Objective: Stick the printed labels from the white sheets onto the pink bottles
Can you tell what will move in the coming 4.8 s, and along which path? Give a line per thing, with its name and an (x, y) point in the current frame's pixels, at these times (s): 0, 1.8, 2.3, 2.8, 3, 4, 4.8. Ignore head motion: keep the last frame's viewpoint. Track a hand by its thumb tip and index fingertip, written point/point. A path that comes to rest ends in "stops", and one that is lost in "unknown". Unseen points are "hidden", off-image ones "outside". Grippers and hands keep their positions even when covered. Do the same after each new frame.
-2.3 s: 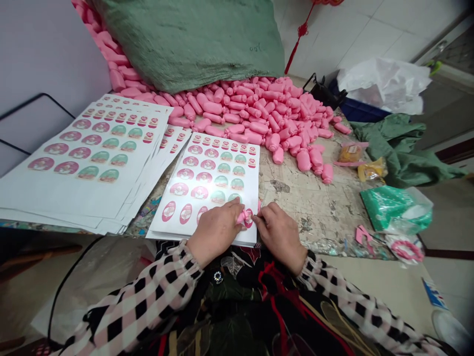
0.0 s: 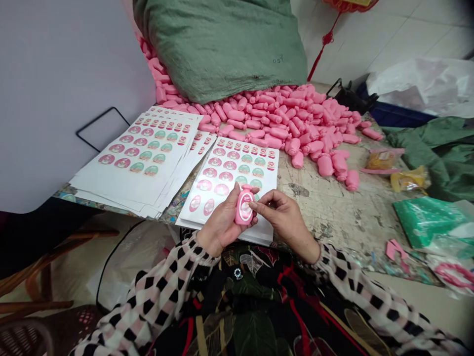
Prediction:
pink plastic bottle: (298, 160) (298, 159) (306, 166) (239, 223) (220, 218) (236, 218) (237, 219)
small thin metal peeling tool: (256, 205) hidden hidden (256, 234) (265, 215) (260, 213) (259, 217)
right hand: (252, 204)/(261, 207) (296, 159)/(302, 158) (304, 169)/(312, 167) (250, 237)/(246, 220) (269, 215)/(265, 216) (262, 213)/(262, 215) (262, 218)/(261, 221)

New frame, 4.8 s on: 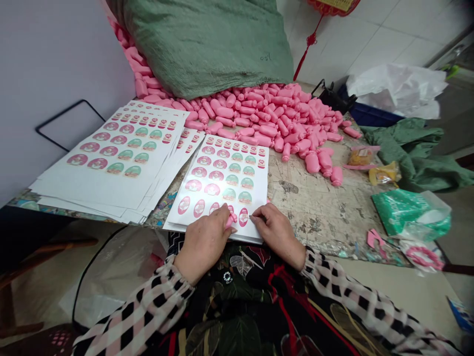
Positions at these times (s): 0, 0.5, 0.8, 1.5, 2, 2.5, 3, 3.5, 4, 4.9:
pink plastic bottle: (230, 220) (238, 239) (241, 242) (242, 243) (239, 243) (233, 213) (237, 210) (237, 210) (239, 213) (245, 226)
oval pink printed label: (243, 217) (243, 217) (243, 216) (243, 217) (252, 207) (248, 207) (241, 209) (239, 211) (240, 215) (247, 225)
small thin metal peeling tool: (252, 216) (250, 214) (250, 216) (249, 215) (260, 206) (258, 205) (251, 209) (249, 210) (251, 209) hidden
left hand: (231, 227)/(230, 210) (239, 248)/(245, 226) (238, 251)/(250, 224) (237, 247)/(253, 222) (238, 249)/(251, 227) (230, 191)/(241, 193) (233, 188)/(246, 190) (232, 188)/(245, 190) (243, 196)/(248, 191) (263, 236)/(255, 217)
right hand: (254, 217)/(254, 220) (250, 214)/(255, 219) (248, 216)/(254, 219) (249, 215)/(254, 217) (257, 206)/(265, 209) (257, 206)/(266, 209) (249, 211)/(257, 212) (247, 211)/(254, 213) (246, 212)/(254, 215) (245, 211)/(248, 206)

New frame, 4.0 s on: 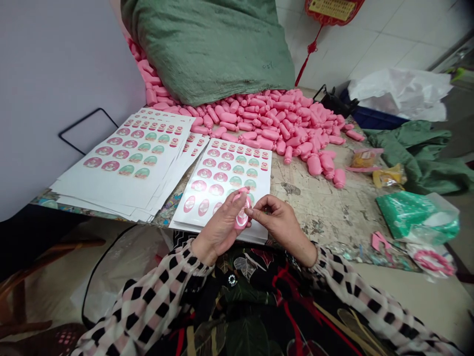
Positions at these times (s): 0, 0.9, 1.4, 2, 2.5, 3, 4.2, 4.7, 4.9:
pink plastic bottle: (241, 212) (248, 224) hidden hidden hidden hidden hidden hidden hidden
pink plastic bottle: (288, 154) (288, 154) (288, 153) (271, 172) (216, 239) (224, 219) (223, 221) (229, 241) (230, 242)
oval pink printed label: (242, 214) (249, 223) hidden hidden hidden hidden hidden hidden hidden
small thin metal peeling tool: (253, 209) hidden hidden hidden (245, 202) (241, 208) (239, 213) stops
left hand: (246, 195)/(250, 191) (264, 234)/(257, 217) unknown
right hand: (249, 211)/(256, 214) (247, 209)/(250, 206) (286, 158)/(295, 153) (286, 170)/(284, 176) (247, 207)/(242, 204) (243, 209)/(244, 210) (243, 215)/(241, 216) (238, 213)/(242, 216) (237, 212)/(243, 216)

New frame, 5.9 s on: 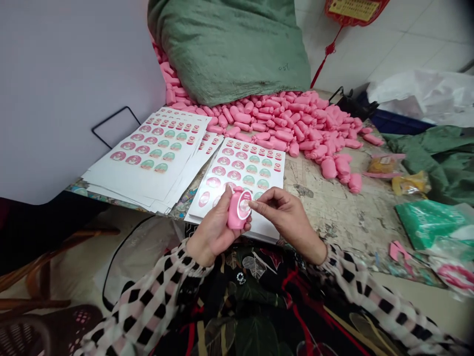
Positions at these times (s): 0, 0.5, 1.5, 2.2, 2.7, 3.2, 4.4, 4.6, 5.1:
pink plastic bottle: (238, 210) (241, 209) (254, 219) hidden hidden hidden hidden hidden hidden
pink plastic bottle: (343, 165) (343, 165) (343, 165) (344, 160) (304, 172) (216, 222) (220, 215) (221, 215) (231, 233)
oval pink printed label: (244, 206) (244, 209) (256, 220) hidden hidden hidden hidden hidden hidden
small thin metal peeling tool: (253, 203) (255, 208) (271, 207) hidden hidden (246, 207) (238, 207) stops
left hand: (231, 186)/(246, 193) (237, 186)/(254, 193) (269, 217)/(263, 208) unknown
right hand: (252, 205)/(261, 206) (252, 209)/(259, 212) (260, 208)/(265, 200) (341, 164)/(347, 160) (305, 183)/(309, 170) (251, 215)/(244, 206) (241, 209)/(241, 212) (240, 209)/(240, 212) (236, 207)/(241, 210)

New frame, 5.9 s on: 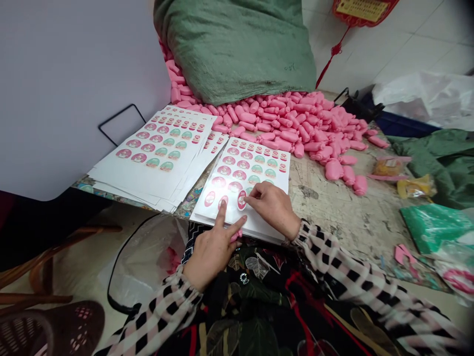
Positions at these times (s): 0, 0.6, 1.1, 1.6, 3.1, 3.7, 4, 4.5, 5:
pink plastic bottle: (236, 235) (233, 211) (244, 207) (245, 209) (250, 212) (246, 213) (250, 216) (252, 217) (252, 219)
oval pink printed label: (242, 200) (253, 199) (247, 208) (248, 210) (252, 216) (248, 216) (252, 219) stops
small thin metal peeling tool: (250, 198) (261, 199) (258, 207) (257, 208) (260, 215) (269, 206) (266, 211) stops
left hand: (234, 243)/(245, 217) (226, 191)/(242, 194) (238, 183)/(257, 187) (238, 184)/(259, 190) (242, 191)/(260, 196) (238, 192)/(255, 200) (243, 196)/(258, 199) (247, 200)/(259, 202) (249, 200)/(260, 206)
right hand: (247, 198)/(252, 202) (261, 200)/(267, 204) (256, 208)/(261, 211) (256, 210)/(260, 213) (264, 220)/(262, 221) (268, 210)/(273, 209) (256, 214)/(262, 211) (256, 211)/(265, 213) (260, 214)/(261, 218)

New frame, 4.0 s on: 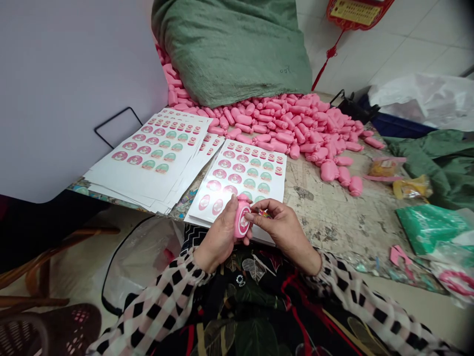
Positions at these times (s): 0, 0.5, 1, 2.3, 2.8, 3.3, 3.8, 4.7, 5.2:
pink plastic bottle: (242, 218) (244, 219) (244, 221) (247, 225) (246, 229) (243, 222) (243, 220) (244, 222) (234, 222)
oval pink printed label: (244, 221) (246, 222) (245, 223) (249, 228) (249, 228) (244, 220) (245, 219) (246, 221) (263, 205)
small thin metal peeling tool: (258, 213) (258, 210) (257, 212) (259, 226) (259, 215) (255, 215) (254, 217) (256, 219) (270, 205)
left hand: (235, 198)/(251, 201) (239, 202)/(253, 203) (241, 201)/(254, 207) (249, 203)/(255, 218) (253, 207)/(256, 224) (241, 201)/(251, 212) (240, 201)/(251, 212) (239, 201)/(249, 212) (232, 204)/(238, 208)
right hand: (247, 216)/(254, 212) (248, 213)/(257, 215) (252, 215)/(254, 220) (261, 226)/(257, 226) (258, 217)/(260, 217) (260, 218)/(255, 219) (255, 222)/(252, 220) (255, 222)/(256, 225) (269, 208)/(268, 211)

